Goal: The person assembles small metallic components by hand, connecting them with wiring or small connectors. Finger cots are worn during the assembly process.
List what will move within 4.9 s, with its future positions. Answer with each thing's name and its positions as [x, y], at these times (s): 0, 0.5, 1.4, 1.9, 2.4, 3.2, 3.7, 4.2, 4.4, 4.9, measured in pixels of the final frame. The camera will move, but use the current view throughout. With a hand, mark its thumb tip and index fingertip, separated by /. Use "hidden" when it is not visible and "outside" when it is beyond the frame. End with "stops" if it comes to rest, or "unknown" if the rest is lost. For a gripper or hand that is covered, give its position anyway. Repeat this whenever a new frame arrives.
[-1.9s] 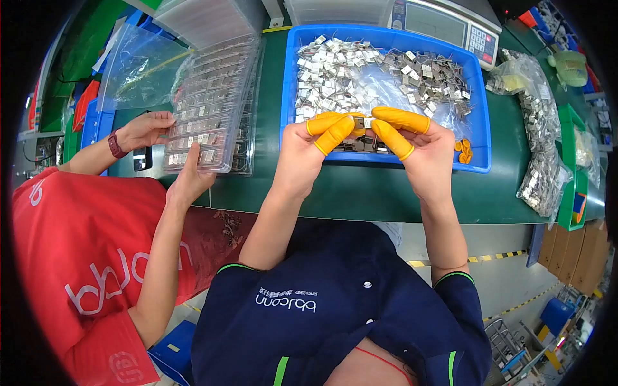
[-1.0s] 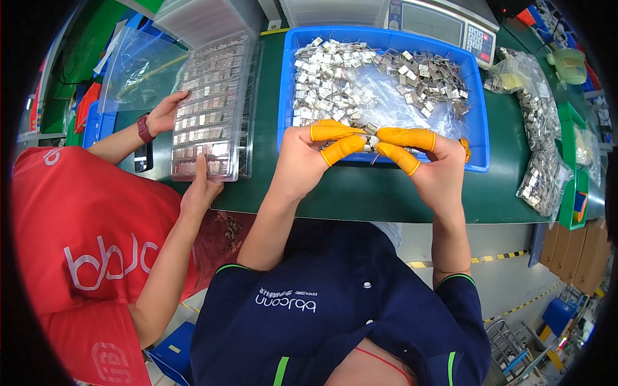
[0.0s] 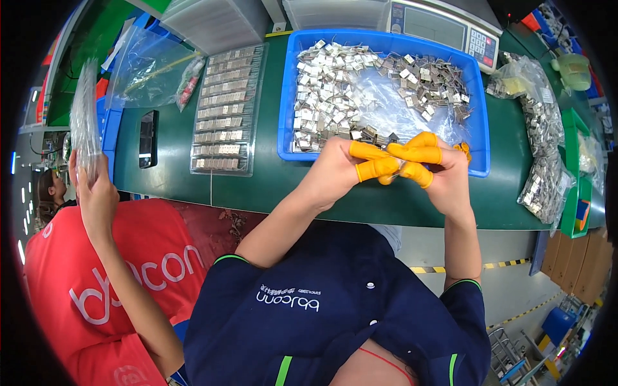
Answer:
small metal component with wire: hidden hidden hidden [361, 94] [383, 102] [353, 116] [352, 130] [357, 165] [356, 162] hidden
left hand: [391, 165]/[395, 166] [307, 124]/[304, 113] [308, 114]/[303, 100] [316, 115]/[313, 98] [331, 132]/[330, 122] [325, 125]/[330, 112] [327, 134]/[337, 122] [338, 159]/[348, 157] [340, 157]/[350, 158] [299, 110]/[295, 96]
right hand: [398, 170]/[396, 148] [351, 115]/[345, 101] [347, 101]/[343, 88] [367, 98]/[367, 91] [390, 110]/[390, 96] [363, 130]/[365, 114] [361, 138]/[363, 120] [353, 177]/[345, 138] [355, 179]/[345, 144] [432, 92]/[438, 74]

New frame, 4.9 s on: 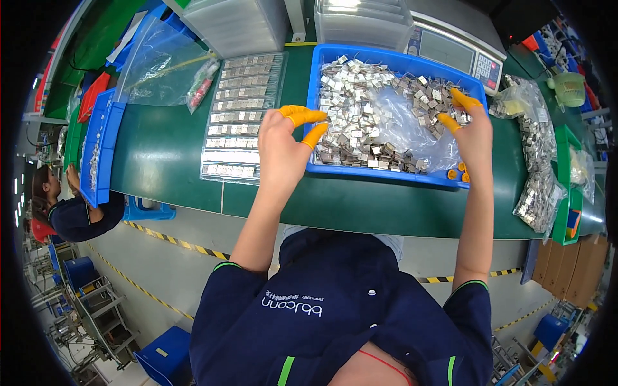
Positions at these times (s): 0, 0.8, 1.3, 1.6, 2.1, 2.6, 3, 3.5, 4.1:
small metal component with wire: hidden hidden hidden [369, 121] [353, 134] [360, 134] [367, 134] [373, 134] [373, 162]
small metal shell: hidden hidden [337, 120] [339, 123] [342, 131] [348, 134] [355, 136] [361, 140] hidden
left hand: [323, 124]/[319, 109] [331, 134]/[320, 125] [331, 128]/[326, 119] [327, 129]/[326, 118] [335, 137]/[335, 121] [338, 141]/[338, 125] [346, 144]/[348, 129] [350, 147]/[353, 132] [360, 161]/[362, 145]
right hand: [443, 113]/[449, 96] [355, 139]/[351, 127] [365, 132]/[365, 123] [369, 129]/[364, 118] [363, 136]/[359, 121] [370, 137]/[368, 124] [377, 141]/[374, 126] [383, 142]/[385, 129] [380, 172]/[382, 160]

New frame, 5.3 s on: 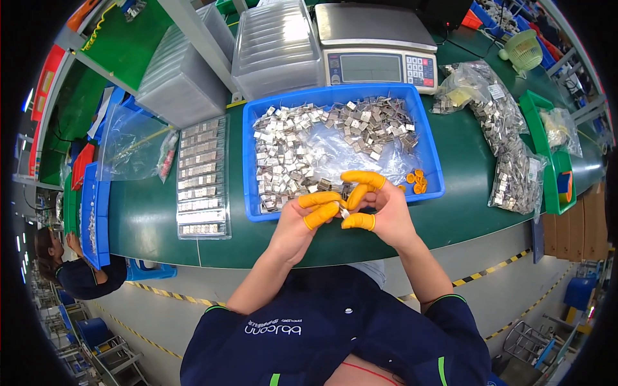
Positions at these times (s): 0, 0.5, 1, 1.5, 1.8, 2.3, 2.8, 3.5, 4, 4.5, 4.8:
small metal component with wire: [344, 210] [357, 194] [337, 197] [355, 175] hidden hidden hidden hidden hidden hidden hidden
small metal component with wire: hidden hidden hidden hidden hidden hidden hidden [335, 132] [311, 166] [305, 186] [307, 188]
small metal shell: hidden hidden hidden hidden hidden hidden [268, 169] [274, 173] [288, 174] [301, 186] [303, 188]
left hand: [331, 207]/[336, 194] [348, 197]/[345, 175] [325, 200]/[331, 196] [320, 199]/[323, 191] [279, 186]/[279, 172] [291, 182]/[290, 174] [264, 178]/[264, 162] [268, 183]/[270, 170] [286, 183]/[285, 170] [296, 193]/[298, 181] [295, 194]/[301, 183]
right hand: [346, 218]/[344, 193] [352, 210]/[351, 189] [331, 220]/[326, 186] [348, 190]/[350, 165] [348, 145]/[339, 125] [319, 168]/[310, 158] [301, 175]/[297, 165] [339, 129]/[330, 122] [317, 173]/[317, 155] [318, 187]/[316, 176] [316, 190]/[316, 178]

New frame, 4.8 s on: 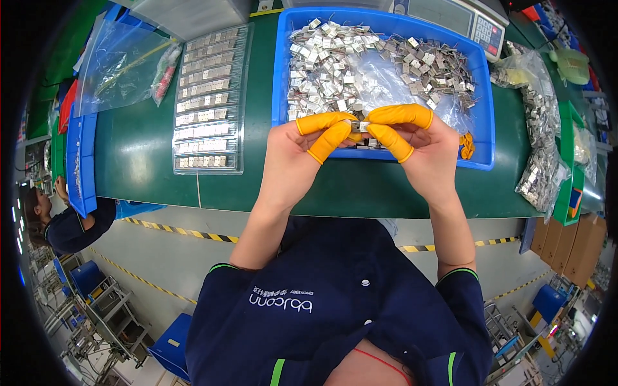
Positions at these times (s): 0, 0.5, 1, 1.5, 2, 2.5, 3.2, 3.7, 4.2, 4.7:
small metal component with wire: [364, 126] [373, 156] [385, 127] hidden hidden hidden hidden hidden hidden hidden
small metal component with wire: hidden hidden hidden hidden hidden [349, 90] [350, 94] [356, 94] [357, 111] [367, 144]
small metal shell: hidden hidden hidden hidden hidden [334, 90] [340, 100] [344, 99] hidden hidden
left hand: [345, 131]/[351, 118] [361, 160]/[364, 146] [367, 141]/[374, 126] [314, 127]/[310, 118] [330, 127]/[325, 115] [333, 105]/[329, 86] [335, 113]/[335, 91] [332, 112]/[333, 91] [341, 121]/[333, 95] [357, 143]/[340, 116]
right hand: [376, 132]/[378, 116] [386, 162]/[386, 145] [401, 131]/[397, 115] [347, 109]/[339, 96] [352, 93]/[352, 74] [356, 100]/[350, 85] [362, 102]/[355, 85] [368, 97]/[358, 87] [371, 121]/[363, 109] [372, 148]/[364, 124]

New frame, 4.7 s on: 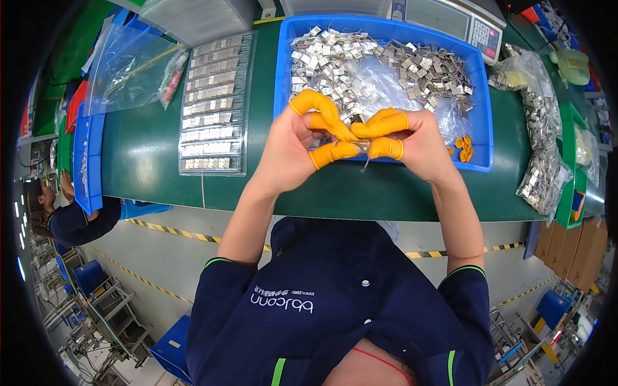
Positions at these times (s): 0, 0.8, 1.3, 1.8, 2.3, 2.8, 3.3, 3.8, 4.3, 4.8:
small metal component with wire: hidden hidden hidden hidden [347, 101] [353, 101] [352, 118] [358, 137] [361, 114] hidden
left hand: [353, 146]/[337, 120] [322, 135]/[317, 126] [326, 132]/[321, 124] [320, 102]/[319, 88] [326, 112]/[323, 93] [327, 110]/[332, 98] [333, 123]/[338, 114] [337, 135]/[349, 134] [346, 119]/[357, 119] [318, 127]/[314, 120]
right hand: [369, 150]/[361, 127] [358, 129]/[352, 114] [352, 119]/[344, 113] [356, 105]/[347, 89] [353, 112]/[348, 91] [365, 109]/[361, 95] [364, 131]/[362, 119] [354, 155]/[348, 121] [357, 133]/[358, 108] [360, 124]/[354, 113]

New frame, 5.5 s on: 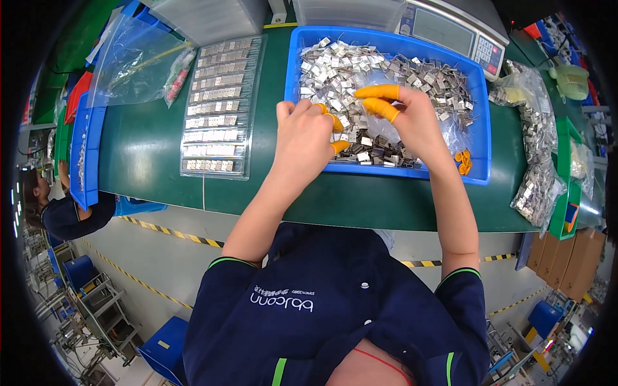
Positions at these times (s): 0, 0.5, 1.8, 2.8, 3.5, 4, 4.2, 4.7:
small metal component with wire: [360, 101] [371, 111] [374, 121] [379, 161] hidden hidden hidden hidden
small metal shell: hidden [329, 100] [361, 120] hidden hidden hidden hidden hidden
left hand: [334, 140]/[330, 129] [332, 111]/[328, 104] [352, 132]/[351, 112] [365, 154]/[371, 143] [335, 113]/[331, 101] [323, 141]/[321, 132] [329, 125]/[323, 115] [329, 118]/[322, 106]
right hand: [367, 109]/[362, 103] [378, 119]/[372, 105] [383, 127]/[381, 114] [379, 167]/[378, 138] [437, 92]/[442, 81] [361, 124]/[356, 119] [356, 119]/[351, 112] [345, 103]/[340, 89]

